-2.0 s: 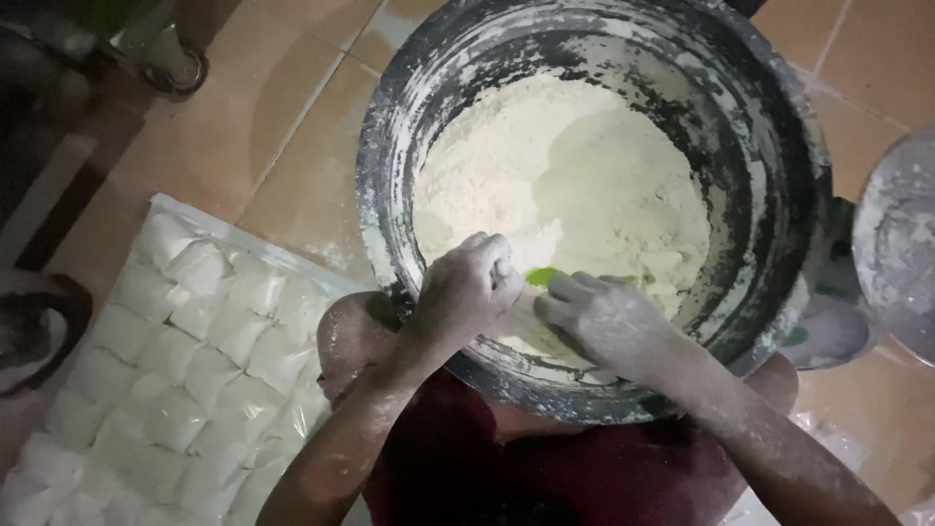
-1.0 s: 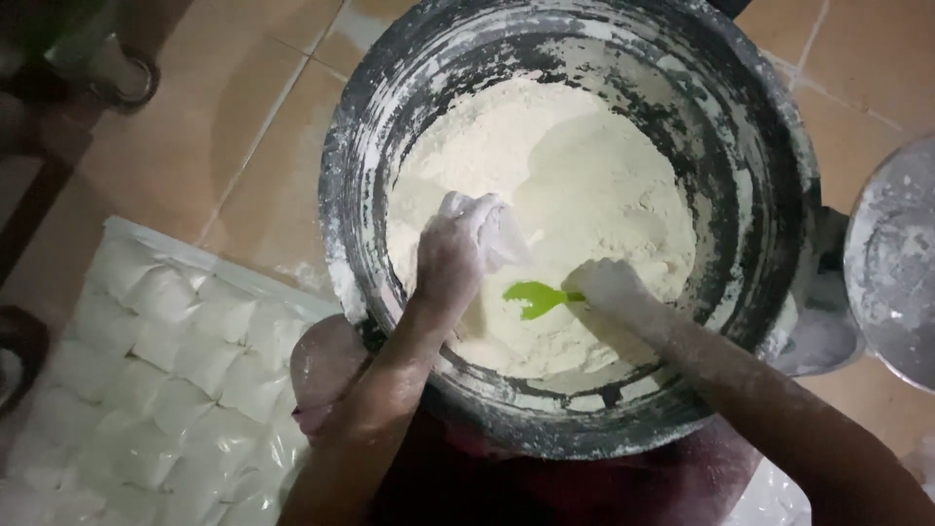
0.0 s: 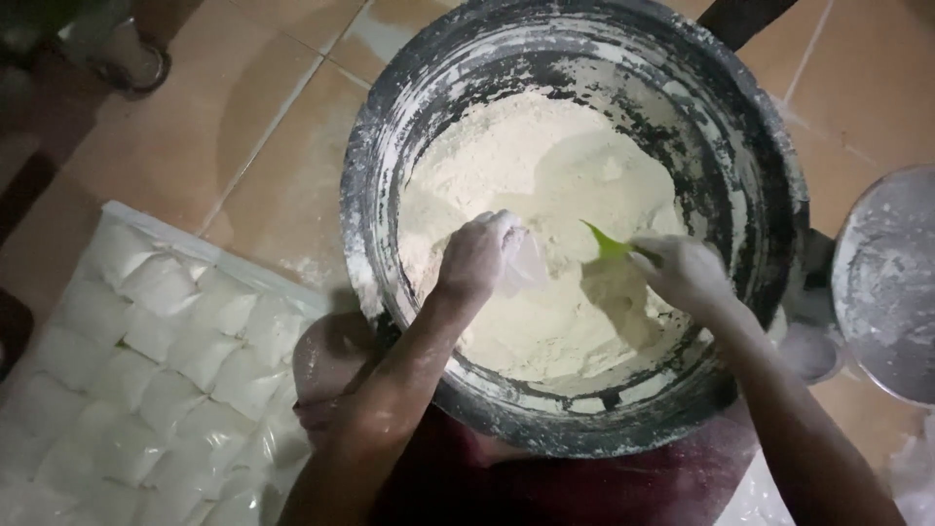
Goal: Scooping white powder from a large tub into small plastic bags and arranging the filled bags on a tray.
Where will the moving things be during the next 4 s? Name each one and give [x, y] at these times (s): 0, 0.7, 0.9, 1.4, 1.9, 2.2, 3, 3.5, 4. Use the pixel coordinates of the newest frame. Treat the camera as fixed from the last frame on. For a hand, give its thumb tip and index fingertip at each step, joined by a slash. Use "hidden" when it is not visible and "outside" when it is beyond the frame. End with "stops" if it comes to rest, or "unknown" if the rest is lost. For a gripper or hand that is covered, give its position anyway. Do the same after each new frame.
green plastic scoop: [611, 245] [559, 304] [568, 298] [593, 281] [625, 283] [636, 288] [602, 306] [582, 317] [582, 317]
small clear plastic bag: [523, 260] [540, 292] [529, 297] [548, 280] [551, 273] [550, 277] [516, 283] [559, 276] [779, 290]
left hand: [518, 235]/[510, 231] [545, 291]/[543, 294] [535, 267]/[532, 285] [552, 269]/[545, 275] [548, 257]/[543, 255] [547, 258]/[544, 253] [529, 259]/[521, 274] [558, 266]/[556, 268] [811, 213]/[781, 214]
right hand: [638, 259]/[632, 249] [601, 322]/[600, 325] [573, 288]/[580, 305] [660, 279]/[653, 293] [644, 284]/[621, 276] [685, 301]/[677, 288] [585, 297]/[592, 302] [584, 307]/[579, 286] [860, 330]/[870, 329]

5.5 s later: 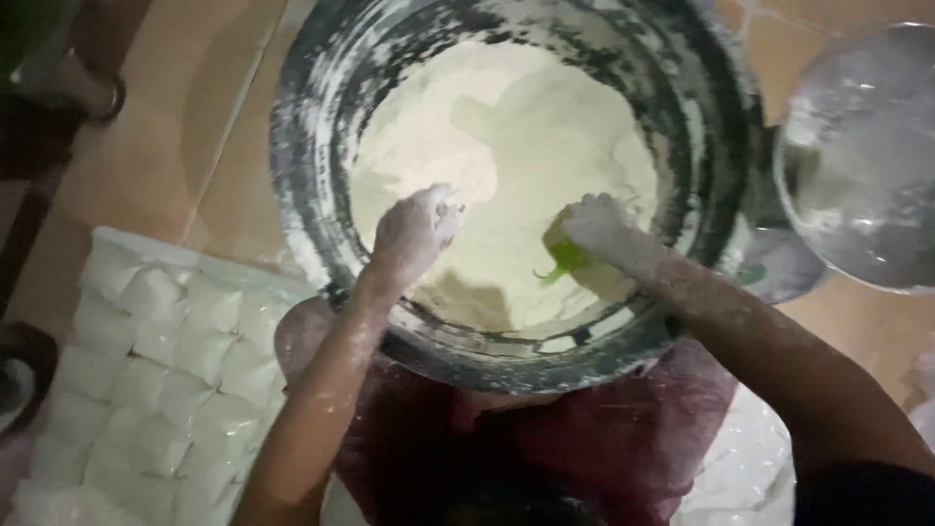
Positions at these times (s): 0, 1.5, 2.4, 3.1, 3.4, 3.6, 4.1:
green plastic scoop: [567, 257] outside [539, 279] stops
small clear plastic bag: [454, 213] [877, 148] [826, 147] [855, 127] [774, 117] [579, 192] [477, 214]
left hand: [456, 208]/[459, 194] [888, 43]/[873, 5] [819, 77]/[851, 33] [831, 69]/[838, 89] [798, 14]/[793, 38] [477, 175]/[478, 167] [429, 231]/[429, 211]
right hand: [573, 231]/[577, 229] outside [604, 271]/[615, 269] [914, 151]/[908, 167] [872, 103]/[895, 97] [646, 177]/[648, 166] [509, 226]/[512, 212]

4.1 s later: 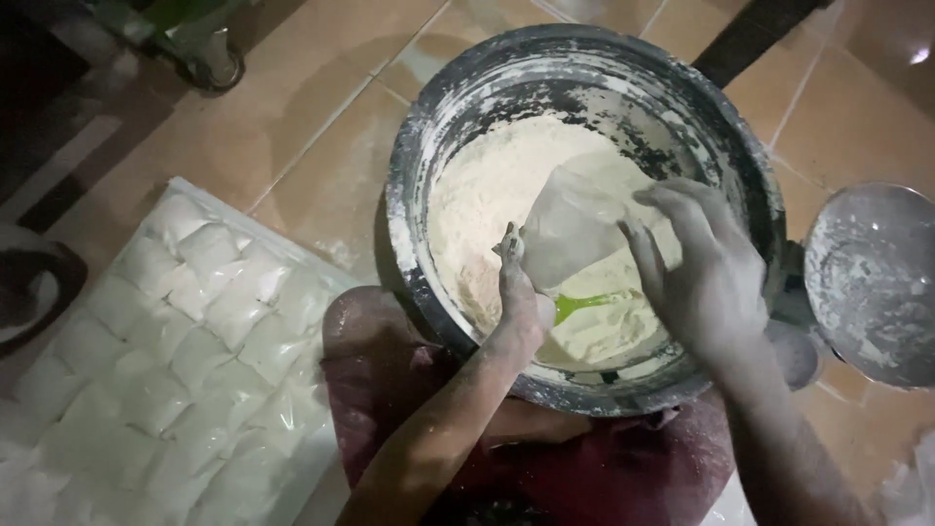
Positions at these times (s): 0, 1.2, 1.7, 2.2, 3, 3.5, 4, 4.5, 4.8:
small clear plastic bag: [573, 226] [328, 361] [215, 302] hidden hidden hidden hidden hidden hidden
small clear plastic bag: hidden hidden hidden hidden outside outside outside [637, 340] [578, 307]
left hand: [511, 237]/[508, 224] [332, 384]/[322, 345] [218, 323]/[191, 310] [232, 327]/[238, 337] outside outside [781, 500]/[775, 483] [570, 304]/[570, 283] [518, 264]/[518, 251]
right hand: [627, 228]/[634, 217] [331, 352]/[329, 324] [390, 376]/[380, 345] [533, 401]/[530, 386] outside outside outside [715, 329]/[699, 322] [638, 326]/[636, 316]

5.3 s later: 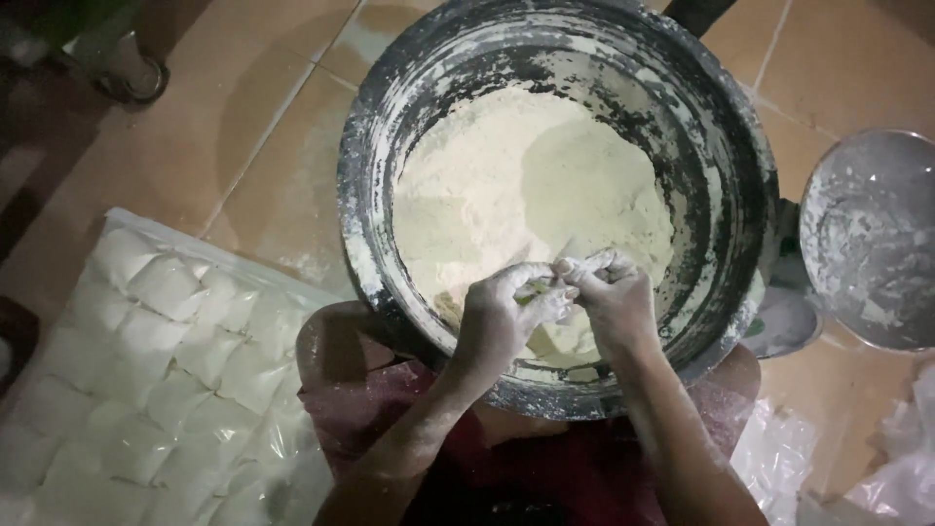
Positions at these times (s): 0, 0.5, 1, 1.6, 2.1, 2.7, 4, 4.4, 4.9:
green plastic scoop: hidden hidden hidden [540, 302] [546, 281] hidden [616, 258] [618, 274] [619, 292]
small clear plastic bag: [562, 278] [546, 299] [547, 285] [516, 246] [513, 230] [513, 257] [530, 260] [529, 249] [530, 258]
left hand: [566, 299]/[554, 280] [522, 302]/[519, 301] [538, 284]/[539, 259] [504, 236]/[502, 223] [499, 224]/[490, 217] [506, 236]/[499, 230] [516, 254]/[521, 247] [508, 241]/[508, 231] [516, 252]/[512, 237]
right hand: [561, 262]/[581, 275] [558, 293]/[582, 293] [560, 298]/[566, 286] [575, 292]/[575, 272] [596, 278]/[600, 279] [548, 289]/[560, 283] [689, 267]/[686, 277] [540, 275]/[552, 273] [648, 312]/[647, 296]

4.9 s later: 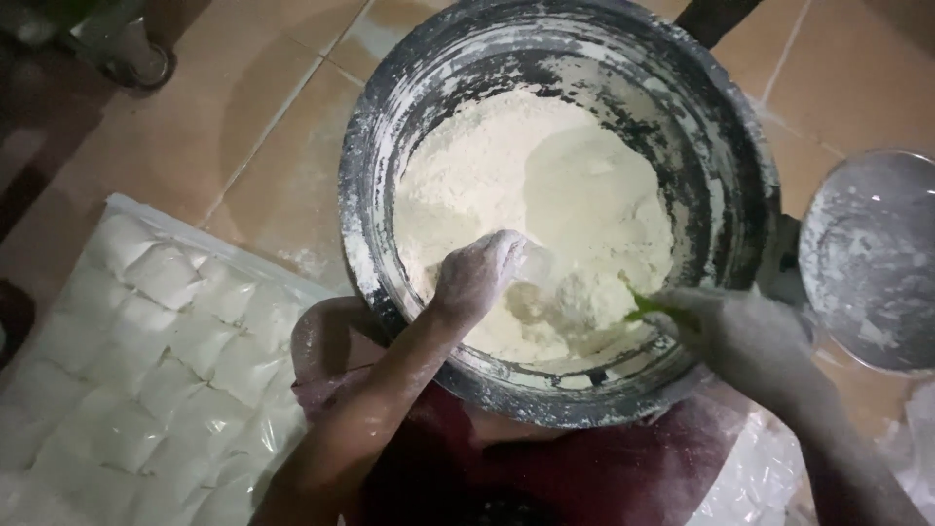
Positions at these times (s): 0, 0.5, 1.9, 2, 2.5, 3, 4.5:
green plastic scoop: [621, 301] hidden [662, 317] [662, 317] hidden hidden outside
small clear plastic bag: [532, 263] [505, 280] [788, 249] [876, 250] outside outside [876, 241]
left hand: [518, 256]/[514, 241] [514, 267]/[516, 267] [783, 186]/[755, 195] [874, 188]/[860, 178] outside outside/[914, 184] [819, 244]/[834, 168]
right hand: [650, 321]/[649, 305] [535, 273]/[539, 282] [866, 288]/[851, 280] outside outside outside outside

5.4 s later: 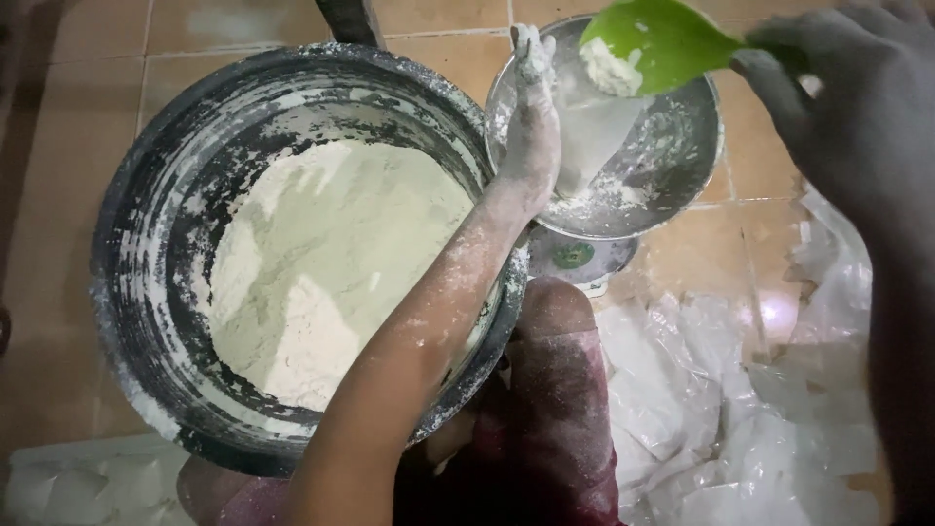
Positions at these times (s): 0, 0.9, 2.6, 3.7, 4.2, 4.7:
green plastic scoop: [660, 44] [449, 305] stops
small clear plastic bag: [592, 131] [544, 158] [160, 486] outside hidden hidden
left hand: [524, 72]/[536, 31] [550, 111]/[562, 94] [207, 452]/[184, 417] outside outside [605, 436]/[609, 412]
right hand: [754, 59]/[771, 41] [559, 177]/[564, 129] outside outside outside [695, 409]/[701, 399]

